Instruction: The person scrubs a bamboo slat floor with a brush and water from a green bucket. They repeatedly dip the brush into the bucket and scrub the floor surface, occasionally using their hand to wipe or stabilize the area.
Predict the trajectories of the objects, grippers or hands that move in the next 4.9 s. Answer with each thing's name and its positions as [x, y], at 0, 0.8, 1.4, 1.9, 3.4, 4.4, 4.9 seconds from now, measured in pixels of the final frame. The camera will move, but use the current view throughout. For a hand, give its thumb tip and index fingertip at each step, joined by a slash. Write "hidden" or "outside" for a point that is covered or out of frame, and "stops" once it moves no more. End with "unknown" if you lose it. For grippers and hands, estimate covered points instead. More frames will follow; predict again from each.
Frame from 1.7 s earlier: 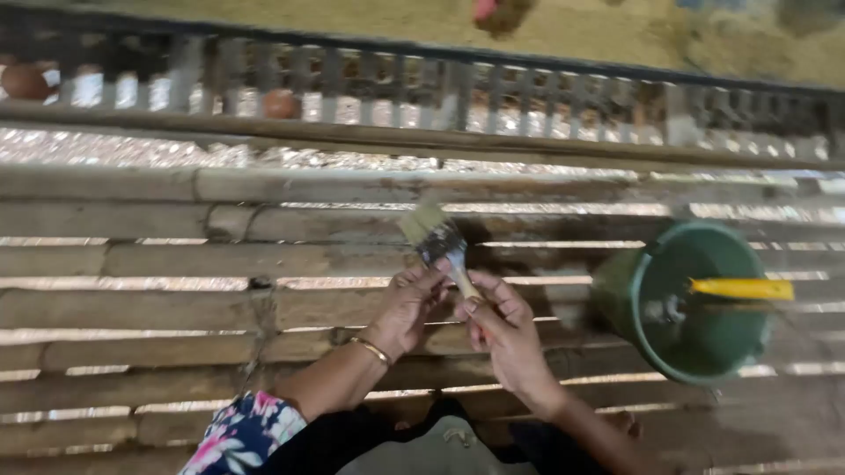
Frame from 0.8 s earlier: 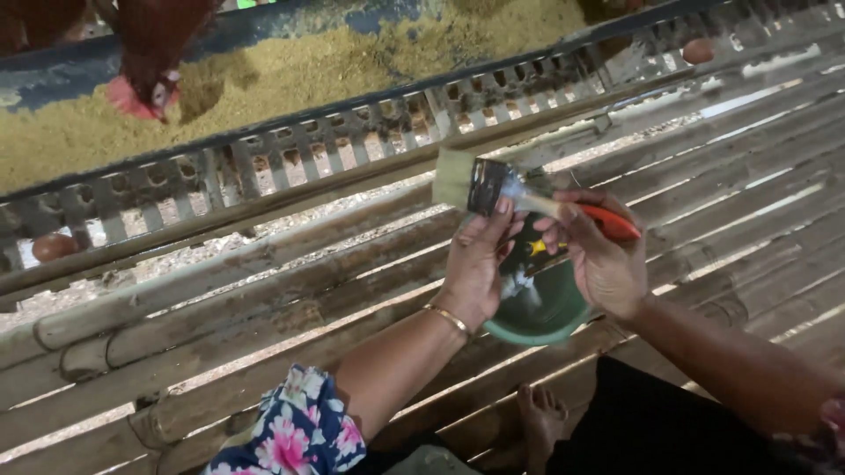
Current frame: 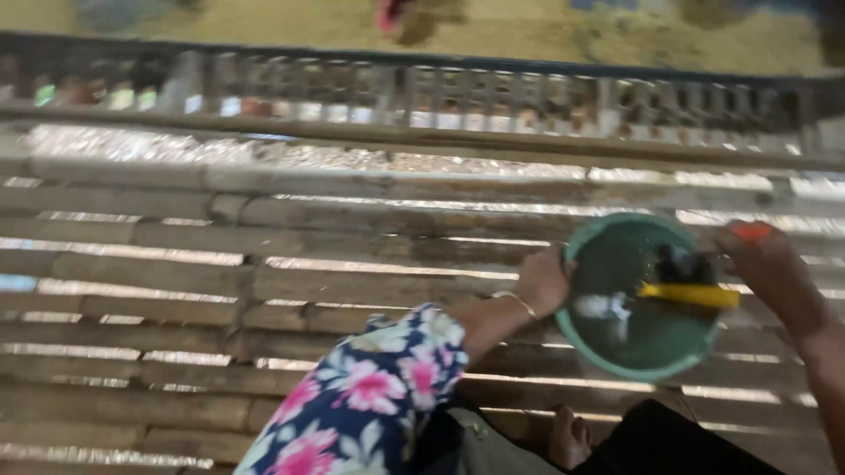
paintbrush with orange handle: [713, 248] [514, 257] [264, 253] [359, 213] [386, 237] [454, 202] [479, 208]
green plastic bucket: [638, 297] [437, 285] [233, 255] [210, 251] stops
yellow-handled tool: [689, 294] [492, 297] [289, 260] [283, 229] stops
left hand: [573, 259]/[563, 259] [370, 252]/[374, 240] [154, 235]/[155, 234] [258, 177]/[260, 156] [234, 211]/[230, 178] [306, 259]/[270, 201] [298, 256]/[272, 201]
right hand: [727, 237]/[716, 235] [489, 253]/[502, 247] [255, 244]/[259, 243] [366, 209]/[365, 204] [382, 243]/[381, 233] [463, 218]/[451, 216] [480, 218]/[484, 213]

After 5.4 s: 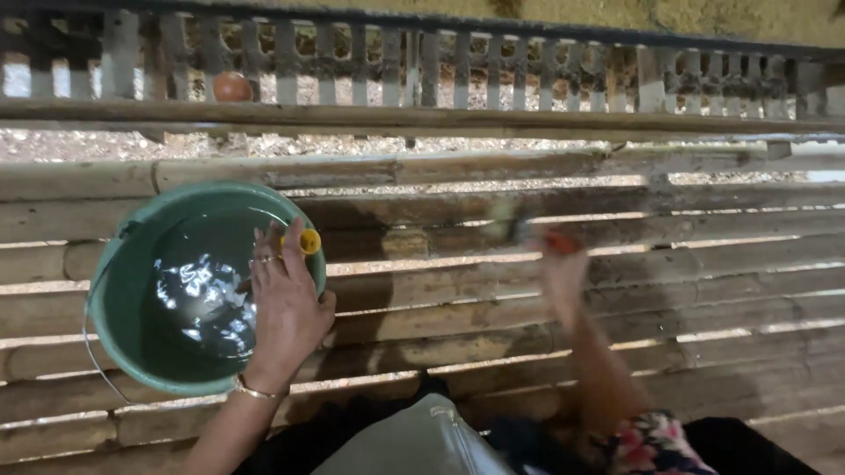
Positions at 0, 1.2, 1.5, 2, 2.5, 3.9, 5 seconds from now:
paintbrush with orange handle: [531, 232] [482, 245] [536, 229] [532, 209] [609, 209] [647, 198] [635, 239]
green plastic bucket: [209, 288] [209, 288] [209, 288] [246, 294] [392, 295] [434, 286] [434, 286]
yellow-handled tool: [301, 241] [301, 241] [301, 241] [331, 272] [467, 291] [523, 242] [523, 242]
left hand: [321, 299]/[296, 221] [335, 285]/[293, 219] [335, 277]/[292, 212] [349, 299]/[367, 229] [455, 324]/[501, 262] [502, 258]/[480, 216] [630, 277]/[633, 253]
right hand: [531, 240]/[539, 227] [503, 241]/[499, 232] [532, 241]/[535, 236] [521, 217]/[528, 211] [602, 218]/[597, 209] [623, 204]/[626, 195] [641, 246]/[646, 234]

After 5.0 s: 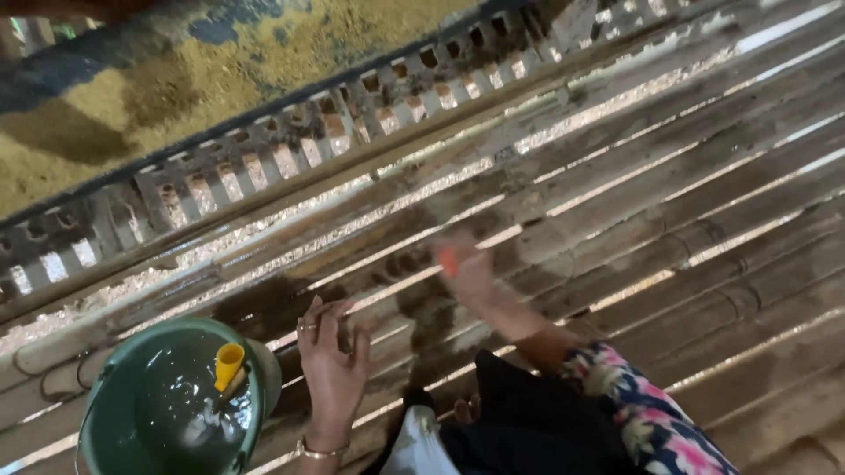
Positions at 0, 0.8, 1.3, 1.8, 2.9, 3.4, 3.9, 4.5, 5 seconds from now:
paintbrush with orange handle: [442, 248] [463, 196] [415, 197] [394, 218] [382, 224] [373, 242] [387, 245] [406, 213] [383, 231]
left hand: [361, 329]/[351, 306] [353, 343]/[347, 325] [320, 334]/[313, 317] [254, 324]/[238, 310] [245, 347]/[262, 305] [251, 349]/[263, 308] [249, 357]/[263, 315] [258, 353]/[262, 307] [257, 352]/[258, 305]
right hand: [451, 253]/[451, 239] [460, 211]/[453, 215] [411, 216]/[411, 214] [400, 231]/[397, 221] [385, 239]/[378, 232] [383, 287]/[372, 258] [399, 269]/[398, 269] [393, 265]/[384, 225] [416, 223]/[418, 212]

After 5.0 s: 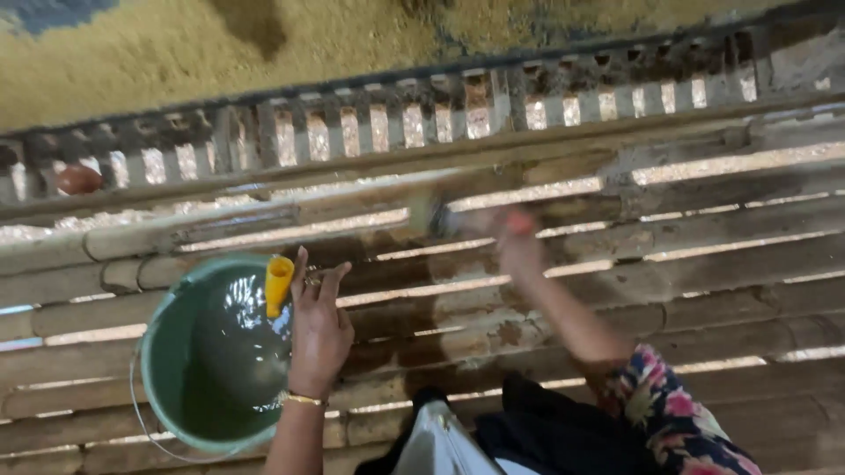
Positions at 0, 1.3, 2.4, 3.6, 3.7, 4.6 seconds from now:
paintbrush with orange handle: [469, 220] [578, 194] [394, 257] [220, 250] [237, 240] [105, 263]
green plastic bucket: [231, 352] [231, 352] [223, 366] [250, 401] stops
yellow-handled tool: [277, 285] [277, 285] [247, 295] [213, 379] [209, 364] [209, 364]
left hand: [330, 310]/[347, 264] [326, 310]/[346, 267] [302, 310]/[306, 277] [175, 346]/[197, 345] [179, 344]/[200, 339] [112, 346]/[114, 329]
right hand: [507, 223]/[511, 212] [569, 206]/[566, 197] [394, 258]/[389, 251] [223, 250]/[230, 238] [240, 238]/[253, 227] [120, 274]/[115, 263]

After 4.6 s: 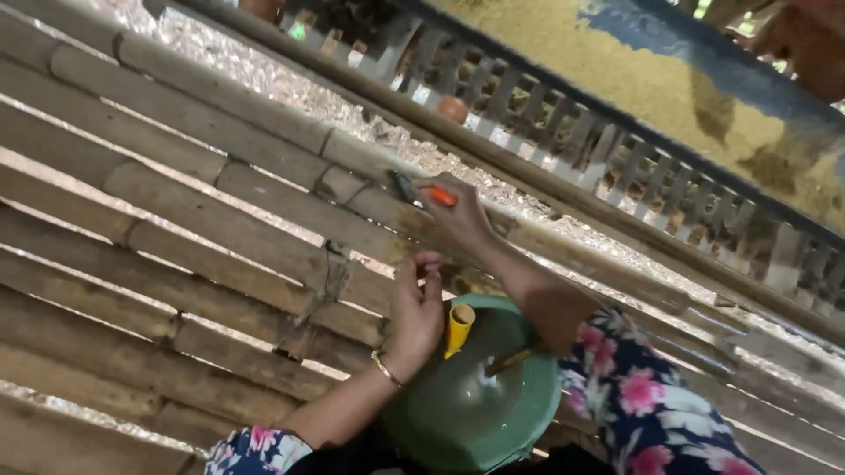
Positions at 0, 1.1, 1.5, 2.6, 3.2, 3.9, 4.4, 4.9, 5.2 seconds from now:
paintbrush with orange handle: [420, 191] [416, 199] [418, 182] [411, 194] [411, 197] [530, 247] [487, 246] [492, 238] [443, 207]
left hand: [432, 276]/[436, 261] [413, 285]/[405, 261] [428, 285]/[428, 266] [446, 292]/[453, 285] [417, 295]/[412, 265] [419, 290]/[404, 260] [407, 287]/[398, 261] [416, 288]/[409, 262] [416, 291]/[410, 264]
right hand: [426, 208]/[426, 196] [423, 209]/[421, 200] [426, 187]/[430, 182] [419, 213]/[411, 202] [412, 208]/[407, 199] [516, 256]/[517, 247] [493, 238]/[494, 231] [495, 224]/[500, 228] [453, 215]/[444, 209]

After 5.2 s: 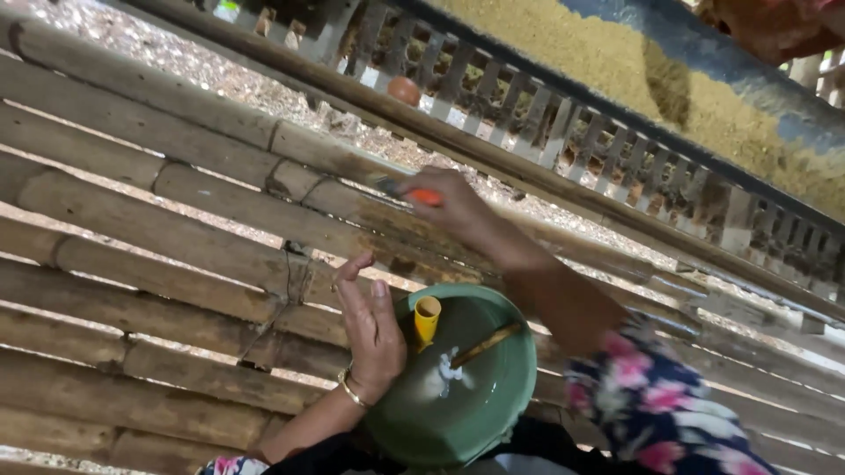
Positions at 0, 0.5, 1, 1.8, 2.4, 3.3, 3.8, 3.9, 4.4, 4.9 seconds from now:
paintbrush with orange handle: [400, 191] [454, 216] [502, 238] [627, 421] [513, 360] [506, 256] [411, 210] [460, 217] [472, 221] [478, 222]
green plastic bucket: [446, 373] [446, 373] [446, 373] [446, 373] [434, 388] [416, 365] [413, 363] [414, 364] [413, 374] [406, 383]
yellow-handled tool: [426, 321] [426, 321] [426, 321] [389, 351] [383, 394] [386, 365] [374, 363] [372, 364] [363, 388] [356, 403]
wooden-handled tool: [485, 344] [485, 344] [485, 344] [485, 344] [455, 342] [425, 331] [418, 317] [417, 322] [415, 330] [408, 338]
left hand: [374, 283]/[367, 254] [383, 282]/[377, 257] [395, 287]/[395, 264] [377, 310]/[363, 342] [383, 345]/[365, 351] [439, 288]/[421, 266] [431, 281]/[405, 269] [430, 280]/[407, 270] [409, 290]/[404, 282] [397, 303]/[389, 293]
right hand: [411, 199]/[402, 194] [458, 235]/[455, 227] [508, 254]/[507, 248] [632, 434]/[628, 419] [511, 371]/[507, 368] [505, 259]/[506, 251] [426, 226]/[421, 218] [455, 232]/[450, 220] [460, 229]/[460, 222] [466, 237]/[466, 229]

